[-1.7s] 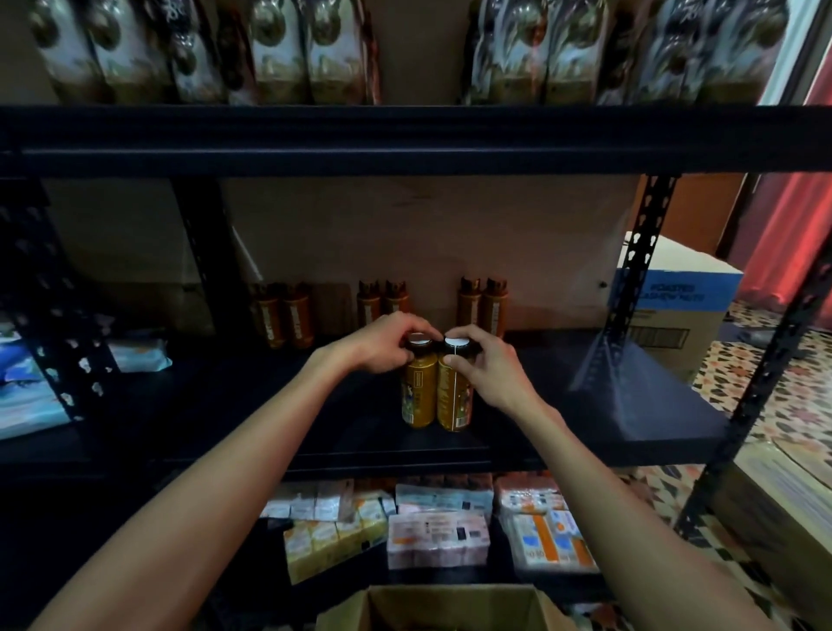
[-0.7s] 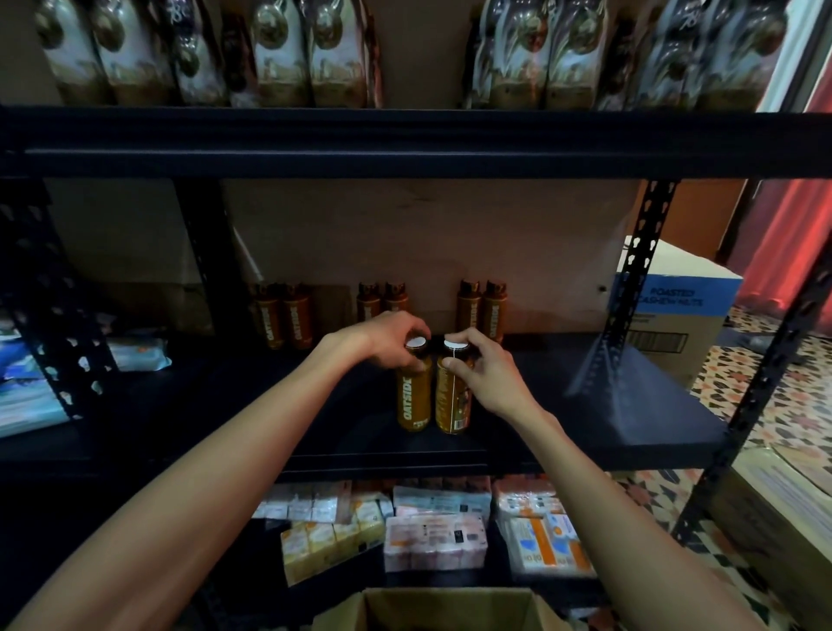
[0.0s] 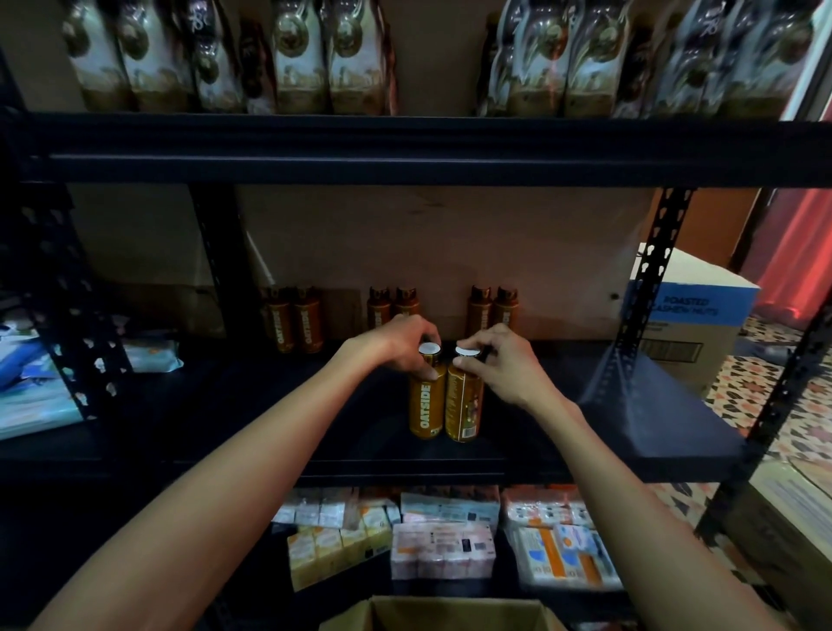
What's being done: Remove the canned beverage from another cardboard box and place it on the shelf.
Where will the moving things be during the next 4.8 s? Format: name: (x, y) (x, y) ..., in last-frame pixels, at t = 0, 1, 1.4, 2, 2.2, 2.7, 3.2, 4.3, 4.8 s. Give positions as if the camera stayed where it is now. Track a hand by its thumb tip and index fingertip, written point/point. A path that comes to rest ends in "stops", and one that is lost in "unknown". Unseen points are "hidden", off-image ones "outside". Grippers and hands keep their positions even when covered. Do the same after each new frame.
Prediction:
amber Oatside bottle: (426, 396) (427, 395) (429, 395) (454, 389) (497, 388) (582, 380) (586, 342) (581, 313) (579, 325)
amber Oatside bottle: (464, 397) (462, 394) (464, 395) (488, 388) (532, 388) (615, 384) (612, 345) (609, 315) (606, 324)
left hand: (435, 372)/(441, 343) (435, 372)/(441, 346) (435, 374)/(441, 336) (466, 405)/(447, 376) (509, 404)/(488, 375) (599, 397)/(573, 370) (599, 353)/(573, 338) (596, 330)/(549, 307) (566, 331)/(545, 321)
right hand: (455, 360)/(455, 345) (462, 356)/(444, 342) (462, 367)/(453, 330) (476, 409)/(491, 374) (519, 407)/(534, 373) (608, 405)/(622, 380) (605, 359)/(613, 341) (606, 331)/(629, 315) (592, 336)/(614, 315)

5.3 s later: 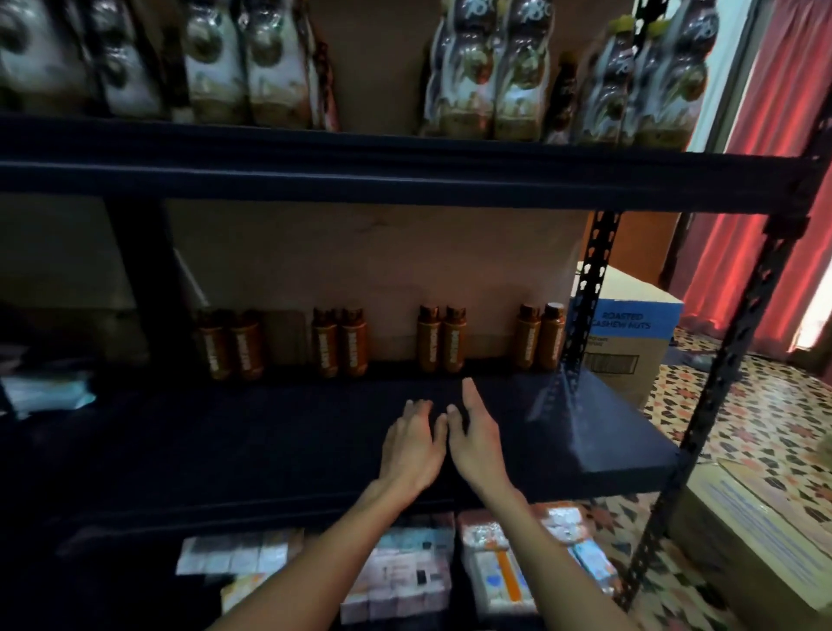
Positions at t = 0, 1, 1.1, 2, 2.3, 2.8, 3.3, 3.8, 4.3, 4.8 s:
amber Oatside bottle: hidden outside outside outside outside outside (346, 560) (338, 441) (334, 421) (338, 421)
amber Oatside bottle: hidden outside outside outside outside outside (389, 567) (378, 440) (374, 419) (375, 421)
left hand: (441, 414)/(428, 397) outside outside outside outside outside (363, 513)/(371, 486) (364, 404)/(358, 378) (362, 375)/(348, 344) (341, 384)/(363, 362)
right hand: (451, 410)/(467, 381) outside outside outside outside outside (387, 551)/(389, 495) (369, 430)/(382, 387) (368, 386)/(386, 341) (378, 391)/(367, 369)

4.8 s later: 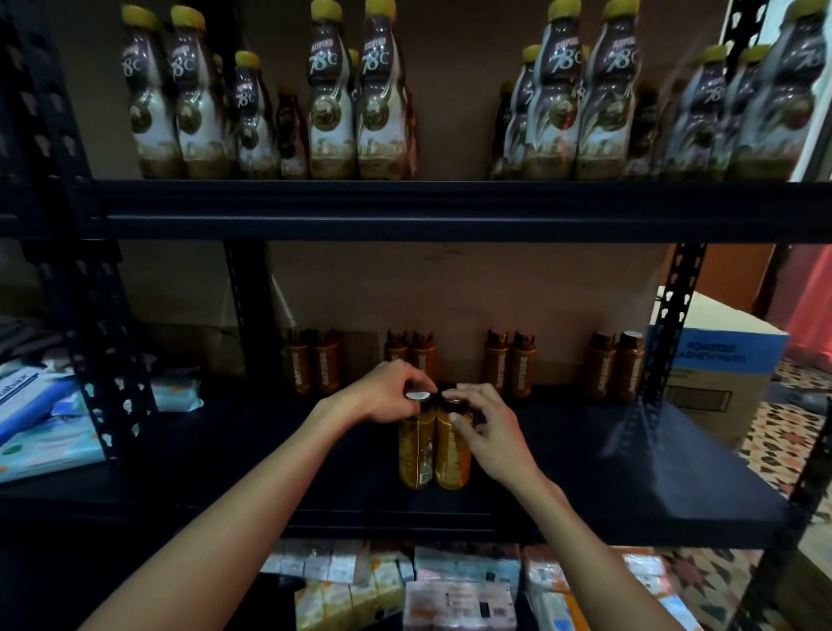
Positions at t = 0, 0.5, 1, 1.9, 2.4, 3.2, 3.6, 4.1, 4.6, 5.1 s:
amber Oatside bottle: (416, 442) (417, 441) (417, 439) (415, 440) (415, 440) (415, 440) (416, 435) (341, 420) (257, 404) (244, 397)
amber Oatside bottle: (452, 445) (455, 444) (454, 442) (451, 443) (453, 443) (452, 444) (453, 439) (371, 424) (287, 405) (273, 398)
left hand: (416, 407)/(437, 387) (423, 403)/(437, 378) (432, 404)/(425, 383) (422, 419)/(429, 392) (421, 419)/(429, 391) (421, 419)/(432, 388) (433, 450)/(415, 418) (350, 431)/(334, 412) (256, 412)/(247, 398) (239, 403)/(230, 388)
right hand: (451, 415)/(441, 394) (452, 416)/(442, 395) (452, 414)/(443, 395) (447, 415)/(444, 388) (455, 409)/(437, 384) (441, 416)/(450, 386) (448, 472)/(466, 425) (364, 455)/(380, 427) (281, 434)/(294, 411) (264, 423)/(281, 399)

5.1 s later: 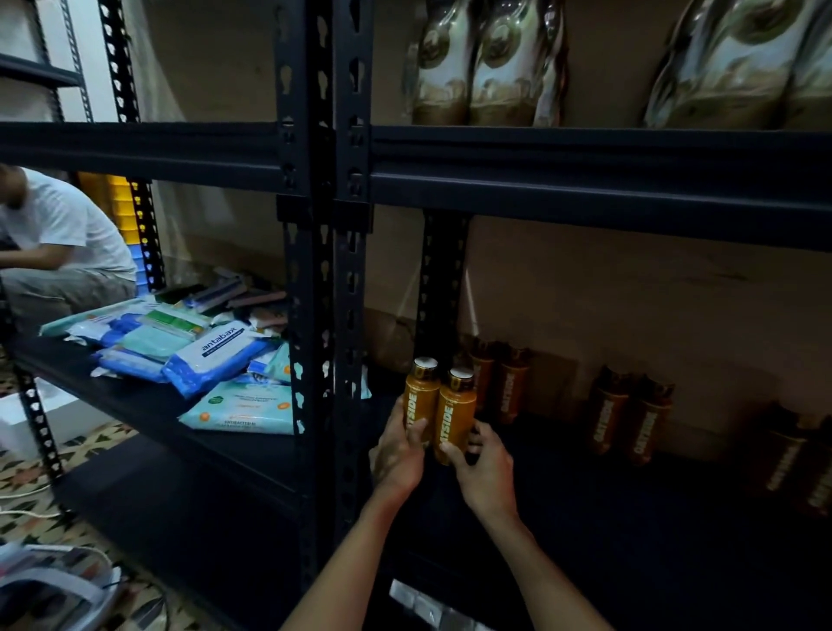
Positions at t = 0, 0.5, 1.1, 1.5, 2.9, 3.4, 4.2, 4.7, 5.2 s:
left hand: (421, 413)/(411, 391) (425, 414)/(409, 390) (434, 441)/(434, 429) (613, 593)/(604, 535) outside outside outside outside outside
right hand: (443, 445)/(462, 419) (441, 447)/(459, 419) (485, 461)/(502, 427) (640, 585)/(639, 532) outside outside outside outside outside

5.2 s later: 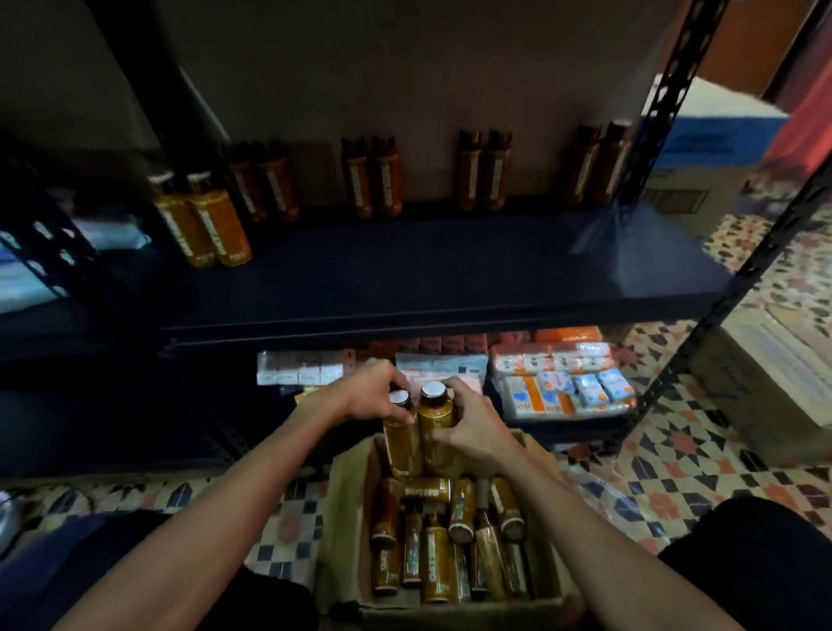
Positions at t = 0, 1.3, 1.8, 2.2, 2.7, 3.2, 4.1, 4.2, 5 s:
amber Oatside bottle: (402, 433) (384, 253) (384, 255) (385, 255) (384, 254) (383, 253) (382, 252) (382, 253) (287, 235)
amber Oatside bottle: (437, 427) (425, 251) (424, 255) (423, 253) (421, 252) (420, 251) (420, 249) (419, 248) (322, 234)
left hand: (414, 422)/(411, 393) (407, 199)/(384, 169) (404, 203)/(381, 186) (395, 217)/(390, 190) (387, 226)/(400, 191) (387, 226)/(391, 195) (386, 222)/(389, 187) (385, 223)/(390, 189) (280, 206)/(285, 174)
right hand: (427, 437)/(431, 392) (411, 238)/(430, 189) (418, 224)/(408, 199) (416, 223)/(407, 196) (414, 221)/(404, 196) (412, 212)/(413, 189) (414, 223)/(408, 188) (413, 224)/(410, 191) (304, 209)/(308, 178)

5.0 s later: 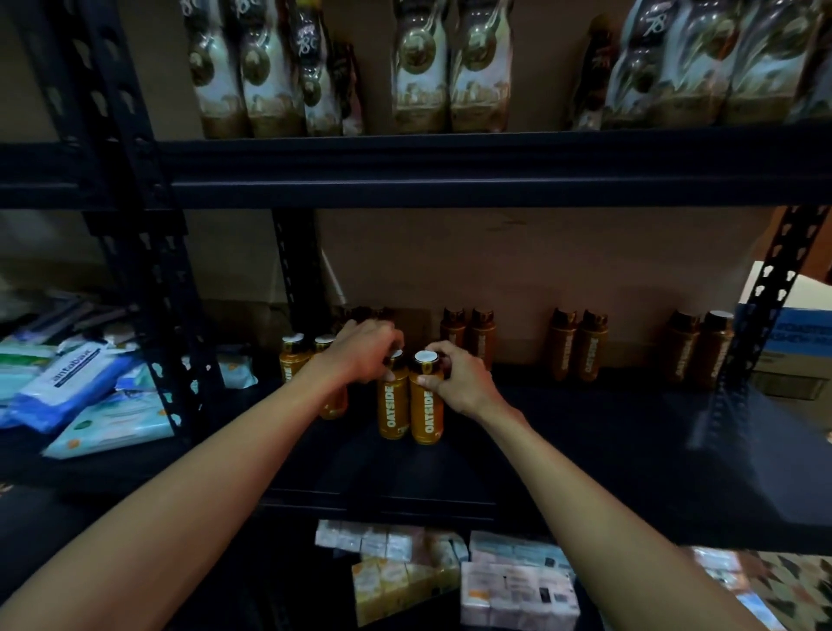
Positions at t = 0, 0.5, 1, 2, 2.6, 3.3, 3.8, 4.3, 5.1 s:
amber Oatside bottle: (393, 398) (371, 388) (366, 385) (361, 392) stops
amber Oatside bottle: (426, 401) (402, 387) (398, 385) stops
left hand: (394, 374)/(402, 344) (370, 361)/(379, 330) (366, 360)/(372, 331) (372, 344)/(372, 306) (456, 431)/(432, 391) outside outside outside outside
right hand: (417, 379)/(423, 349) (391, 366)/(401, 342) (387, 362)/(401, 342) (394, 361)/(417, 338) (475, 445)/(494, 403) outside outside outside outside

